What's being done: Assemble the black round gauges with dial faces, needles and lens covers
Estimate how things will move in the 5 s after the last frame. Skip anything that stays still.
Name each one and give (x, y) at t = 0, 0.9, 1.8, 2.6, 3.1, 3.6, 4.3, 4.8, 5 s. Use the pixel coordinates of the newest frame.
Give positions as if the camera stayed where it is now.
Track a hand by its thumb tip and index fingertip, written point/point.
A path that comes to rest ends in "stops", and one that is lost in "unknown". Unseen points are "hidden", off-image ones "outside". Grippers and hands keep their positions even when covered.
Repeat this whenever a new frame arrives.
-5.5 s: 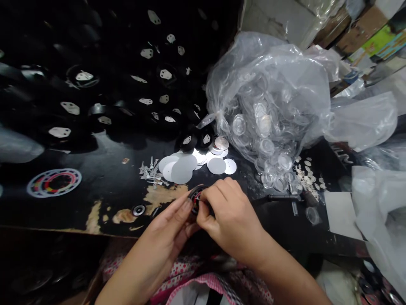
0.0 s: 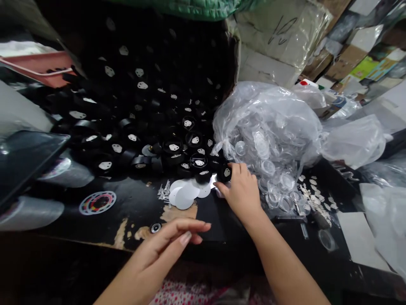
black round gauge casing: (225, 173) (154, 194) (189, 211) (199, 218) (200, 222) (142, 226) (136, 218) (185, 211) (189, 213)
printed dial face: hidden hidden (211, 217) (202, 221) (203, 226) (142, 228) (136, 219) (185, 213) (190, 215)
left hand: (181, 234)/(188, 230) (144, 191)/(160, 181) (180, 204)/(192, 197) (193, 221)/(198, 207) (196, 224)/(203, 211) (141, 227)/(144, 217) (135, 216)/(143, 207) (185, 212)/(184, 202) (190, 217)/(189, 205)
right hand: (218, 179)/(228, 164) (189, 195)/(188, 187) (212, 209)/(210, 204) (205, 213)/(213, 216) (206, 217)/(213, 218) (178, 211)/(177, 215) (168, 212)/(170, 216) (190, 216)/(189, 223) (197, 217)/(196, 225)

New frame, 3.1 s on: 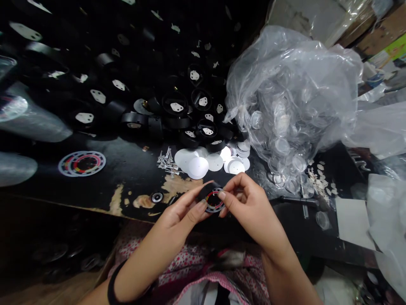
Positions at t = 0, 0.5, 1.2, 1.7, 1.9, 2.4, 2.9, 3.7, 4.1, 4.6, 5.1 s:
black round gauge casing: (211, 197) (145, 194) (137, 185) (194, 183) (199, 186) (196, 194) (189, 191) (226, 198) (225, 197) (225, 198) (221, 194)
printed dial face: (214, 201) (145, 197) (137, 187) (194, 185) (200, 188) (194, 190) (189, 192) (226, 198) (225, 197) (225, 198) (221, 195)
white gauge needle: hidden hidden hidden (197, 190) (201, 192) (196, 203) (189, 193) hidden hidden (224, 197) (220, 195)
left hand: (207, 199)/(213, 185) (144, 195)/(146, 185) (135, 183)/(144, 174) (195, 184)/(193, 173) (200, 190)/(199, 177) (201, 200)/(201, 188) (193, 191)/(193, 183) (225, 194)/(232, 193) (228, 193)/(232, 193) (218, 194)/(225, 192) (217, 191)/(220, 180)
right hand: (218, 192)/(225, 194) (185, 182)/(183, 186) (174, 182)/(176, 187) (202, 190)/(199, 197) (208, 191)/(207, 199) (210, 200)/(210, 214) (278, 194)/(274, 211) (246, 194)/(239, 212) (223, 217)/(228, 229) (310, 193)/(306, 196) (230, 198)/(226, 198)

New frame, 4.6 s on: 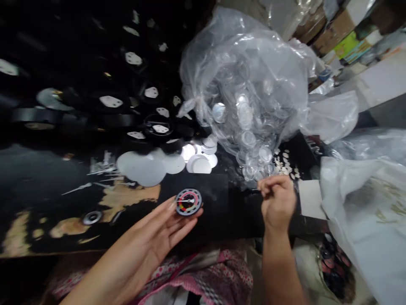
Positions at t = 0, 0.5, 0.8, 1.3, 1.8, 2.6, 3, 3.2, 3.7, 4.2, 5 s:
black round gauge casing: (188, 202) (176, 200) (171, 200) (163, 192) (157, 194) (163, 201) (171, 216) (155, 218) hidden hidden hidden
printed dial face: (188, 202) (176, 202) (171, 201) (163, 192) (157, 194) hidden hidden hidden hidden hidden hidden
white gauge needle: (187, 201) (175, 202) (171, 199) (163, 192) (156, 193) hidden hidden hidden hidden hidden hidden
clear lens cover: hidden hidden hidden hidden (232, 136) (162, 201) (171, 219) (155, 220) hidden hidden hidden
black round gauge casing: hidden hidden hidden hidden hidden hidden hidden hidden hidden outside (142, 195)
left hand: (178, 199)/(189, 195) (170, 198)/(177, 184) (164, 200)/(173, 190) (158, 192)/(163, 182) (149, 185)/(165, 183) (155, 190)/(170, 181) (182, 216)/(182, 192) (160, 222)/(162, 202) outside outside (124, 194)/(143, 177)
right hand: (272, 184)/(268, 187) (186, 204)/(183, 204) (178, 197)/(179, 204) (216, 145)/(207, 143) (229, 134)/(224, 128) (179, 192)/(162, 180) (182, 178)/(183, 203) (160, 185)/(166, 208) (124, 214)/(127, 226) (153, 178)/(155, 158) (160, 189)/(160, 196)

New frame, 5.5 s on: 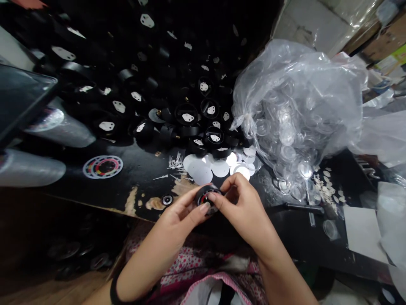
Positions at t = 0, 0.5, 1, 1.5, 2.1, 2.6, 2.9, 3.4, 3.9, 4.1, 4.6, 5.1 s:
thin black hand tool: (303, 207) (303, 207) (303, 207) (303, 207) (303, 207) (303, 207) (294, 204) (291, 203) (288, 203) (286, 203) (296, 207) (304, 210)
black round gauge casing: (208, 199) (151, 194) (173, 188) (198, 186) (204, 194) (221, 200) (230, 203) (230, 201) (232, 201) (232, 201) (236, 199) (227, 199)
printed dial face: (208, 202) (152, 197) (173, 190) (198, 187) (207, 198) (222, 201) (230, 203) (230, 201) (232, 201) (232, 201) (236, 199) (227, 199)
white gauge needle: hidden hidden (199, 195) (206, 197) (207, 201) (221, 202) (229, 202) (230, 202) (230, 201) (230, 201) (235, 199) hidden
left hand: (208, 200)/(210, 186) (152, 193)/(157, 186) (171, 185)/(182, 178) (195, 186)/(192, 171) (208, 199)/(207, 187) unknown
right hand: (212, 195)/(221, 194) (189, 178)/(190, 179) (200, 192)/(203, 196) (210, 196)/(208, 203) (216, 200)/(217, 212) (262, 204)/(268, 220) (308, 200)/(306, 198) (245, 200)/(240, 215) (238, 208)/(236, 223) (310, 199)/(315, 206) (288, 208)/(282, 199) (233, 199)/(230, 206)

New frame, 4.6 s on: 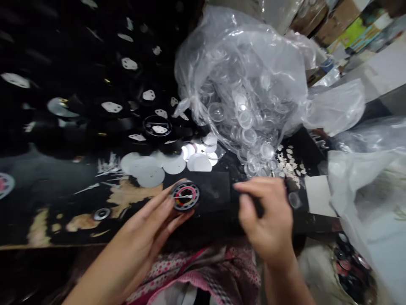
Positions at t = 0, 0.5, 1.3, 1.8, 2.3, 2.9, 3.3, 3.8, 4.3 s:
thin black hand tool: (252, 190) (263, 191) stops
black round gauge casing: (185, 197) (173, 199) (167, 194) (164, 207) hidden hidden hidden hidden hidden
printed dial face: (185, 197) (173, 200) (167, 194) hidden hidden hidden hidden hidden hidden
clear lens cover: hidden hidden (170, 190) (165, 211) hidden hidden hidden hidden hidden
black round gauge casing: hidden hidden hidden hidden hidden (125, 205) (112, 220) (80, 212) (112, 194)
printed dial face: hidden hidden hidden hidden hidden hidden hidden (147, 176) (144, 196)
left hand: (176, 192)/(184, 184) (168, 196)/(177, 189) (151, 186)/(171, 182) (175, 207)/(178, 186) (30, 197)/(35, 170) (114, 223)/(120, 194) (80, 216)/(103, 197) (48, 207)/(83, 191) (92, 188)/(119, 181)
right hand: (240, 194)/(232, 186) (180, 198)/(179, 206) (185, 179)/(174, 166) (169, 175)/(169, 200) (131, 201)/(134, 212) (135, 192)/(146, 197) (123, 213)/(128, 204) (145, 184)/(149, 165) (145, 198)/(139, 184)

